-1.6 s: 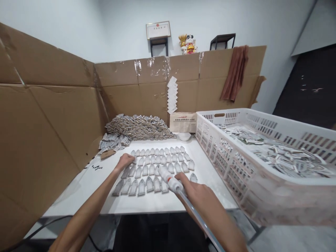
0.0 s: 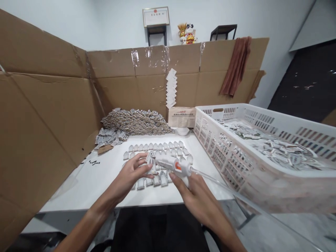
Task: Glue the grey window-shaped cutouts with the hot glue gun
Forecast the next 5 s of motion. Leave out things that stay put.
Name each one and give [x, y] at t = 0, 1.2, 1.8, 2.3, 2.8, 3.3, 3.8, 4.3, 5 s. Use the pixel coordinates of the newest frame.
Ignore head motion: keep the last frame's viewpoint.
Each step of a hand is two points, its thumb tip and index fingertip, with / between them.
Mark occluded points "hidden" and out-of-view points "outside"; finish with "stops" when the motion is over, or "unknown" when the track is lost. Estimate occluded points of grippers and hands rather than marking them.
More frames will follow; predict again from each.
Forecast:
white hot glue gun: [175, 167] [174, 174] [161, 185] [182, 163] [187, 156] [190, 150] [188, 155] [181, 157] [177, 159]
grey window-shaped cutout: [151, 161] [145, 157] [146, 158] [138, 155] [139, 154] [140, 152] stops
grey window-shaped cutout: hidden hidden hidden hidden [146, 153] [147, 152] [160, 149] [163, 152] [163, 152]
left hand: [155, 163]/[153, 155] [148, 158]/[145, 151] [146, 157]/[143, 152] [143, 150]/[140, 148] [149, 153]/[146, 150] [149, 151]/[146, 150] [161, 145]/[157, 146] [165, 149]/[162, 149] [164, 153]/[162, 151]
right hand: [171, 173]/[165, 168] [172, 184]/[169, 182] [176, 193]/[170, 189] [189, 171]/[188, 170] [190, 164]/[191, 165] [189, 152]/[191, 160] [184, 155]/[186, 158] [178, 158]/[179, 162] [177, 162]/[178, 165]

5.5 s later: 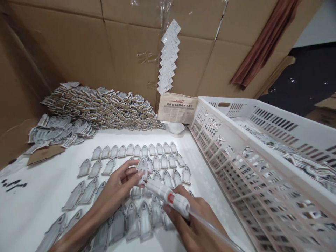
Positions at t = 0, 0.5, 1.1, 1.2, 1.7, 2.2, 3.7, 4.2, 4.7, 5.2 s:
white hot glue gun: [167, 195] [165, 198] [169, 197] [169, 197] [170, 197] [171, 191] [182, 184] [176, 186] stops
grey window-shaped cutout: [142, 170] [142, 172] [119, 165] [119, 166] [124, 167] [130, 163] stops
grey window-shaped cutout: [132, 165] [132, 165] [132, 165] [132, 165] [132, 165] [132, 165] [132, 165] [137, 160] [147, 170] [147, 172]
left hand: [144, 170]/[140, 164] [146, 173]/[143, 167] [119, 161]/[118, 158] [118, 162]/[117, 159] [121, 161]/[119, 159] [133, 166]/[133, 159] [134, 165]/[130, 159] [140, 159]/[135, 156] [148, 172]/[143, 164] [149, 172]/[144, 165]
right hand: [168, 203]/[169, 210] [170, 210]/[170, 210] [180, 212]/[175, 203] [179, 213]/[175, 203] [185, 218]/[177, 203] [186, 217]/[176, 197] [187, 194]/[186, 196] [184, 197]/[182, 193] [175, 192]/[170, 198] [175, 192]/[169, 195]

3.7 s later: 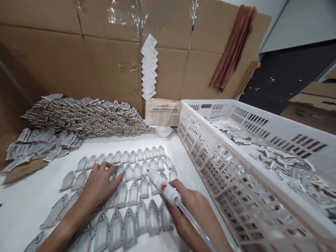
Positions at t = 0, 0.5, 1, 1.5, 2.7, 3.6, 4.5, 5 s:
white hot glue gun: [163, 187] [159, 190] [155, 190] [157, 188] [156, 196] [146, 205] [188, 183] [194, 180]
grey window-shaped cutout: [119, 173] [121, 169] [132, 179] [132, 180] [132, 177] [127, 172] [116, 171] [126, 171]
left hand: [121, 173]/[118, 168] [124, 167]/[122, 164] [131, 178]/[128, 171] [130, 178]/[127, 172] [128, 174]/[126, 171] [123, 173]/[120, 170] [114, 170]/[113, 170] [126, 174]/[124, 168]
right hand: [168, 196]/[168, 199] [167, 200]/[165, 196] [154, 196]/[151, 203] [154, 195]/[151, 199] [150, 204]/[154, 197] [159, 218]/[151, 208] [184, 189]/[184, 196] [189, 187]/[194, 200]

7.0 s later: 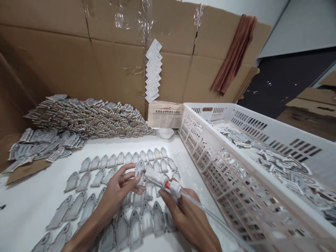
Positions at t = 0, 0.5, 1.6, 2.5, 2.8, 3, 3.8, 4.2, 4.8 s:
white hot glue gun: [163, 182] [166, 182] [167, 184] [164, 189] [164, 190] [162, 192] [178, 183] [182, 180] [182, 177]
grey window-shaped cutout: [140, 173] [141, 173] [140, 175] [136, 175] [136, 174] [136, 175] [127, 172] [135, 172] hidden
left hand: [142, 173]/[137, 167] [144, 175]/[138, 168] [142, 177]/[138, 167] [141, 176]/[135, 171] [140, 176]/[134, 170] [140, 175]/[135, 170] [127, 171]/[125, 170] [136, 172]/[135, 170] [141, 170]/[138, 170]
right hand: [162, 190]/[161, 194] [165, 187]/[164, 194] [166, 194]/[161, 192] [160, 200]/[162, 202] [160, 201]/[160, 200] [159, 203]/[160, 206] [178, 192]/[175, 189] [182, 189]/[180, 192] [181, 185]/[180, 190]

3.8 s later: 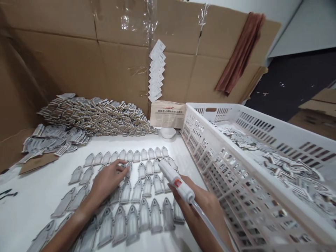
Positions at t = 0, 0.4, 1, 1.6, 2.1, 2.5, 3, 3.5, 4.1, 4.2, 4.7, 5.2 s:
white hot glue gun: [176, 181] [179, 178] [180, 176] [176, 177] [185, 176] [181, 175] [194, 174] [205, 173] [201, 171] [200, 171] [198, 173] [199, 180]
grey window-shaped cutout: [128, 169] [135, 169] hidden hidden [129, 168] stops
grey window-shaped cutout: [142, 170] [142, 170] [144, 169] [145, 169] [149, 174] [148, 173] [153, 168] [172, 159] [167, 156] [166, 156] [164, 154] [160, 150]
left hand: [128, 167]/[126, 166] [136, 169]/[136, 167] [141, 167]/[138, 167] [147, 167]/[143, 163] [151, 174]/[147, 166] [149, 173]/[145, 165] [156, 168]/[151, 159] [175, 160]/[169, 151] [171, 159]/[164, 151] [171, 159]/[163, 151] [166, 158]/[162, 150] [163, 150]/[157, 144]
right hand: [175, 189]/[172, 187] [179, 186]/[177, 190] [179, 183]/[178, 188] [174, 184]/[177, 195] [179, 180]/[175, 184] [179, 185]/[175, 181] [190, 184]/[185, 183] [199, 184]/[192, 180] [195, 181]/[189, 181] [195, 181]/[189, 182] [192, 184]/[186, 182] [195, 192]/[190, 183]

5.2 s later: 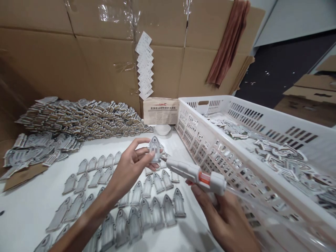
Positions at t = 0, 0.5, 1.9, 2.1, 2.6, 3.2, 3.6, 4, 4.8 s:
white hot glue gun: [196, 175] [192, 175] [203, 169] [203, 167] [182, 170] [170, 175] [168, 176] stops
grey window-shaped cutout: [154, 150] [154, 150] [141, 168] hidden hidden hidden hidden hidden hidden
grey window-shaped cutout: [149, 167] [149, 167] [149, 167] [149, 165] [145, 169] [144, 172] [142, 172] stops
left hand: [158, 150]/[152, 144] [159, 151]/[152, 143] [143, 165]/[141, 167] [150, 166]/[145, 166] [147, 166]/[142, 164] [146, 173]/[139, 168] [145, 173]/[137, 168] [143, 173]/[134, 168] [142, 175]/[135, 169]
right hand: [193, 188]/[188, 180] [189, 188]/[186, 190] [204, 181]/[197, 176] [203, 179]/[197, 173] [185, 180]/[181, 183] [172, 182]/[175, 196] [168, 184]/[167, 195] [168, 185]/[165, 182] [166, 184]/[162, 184]

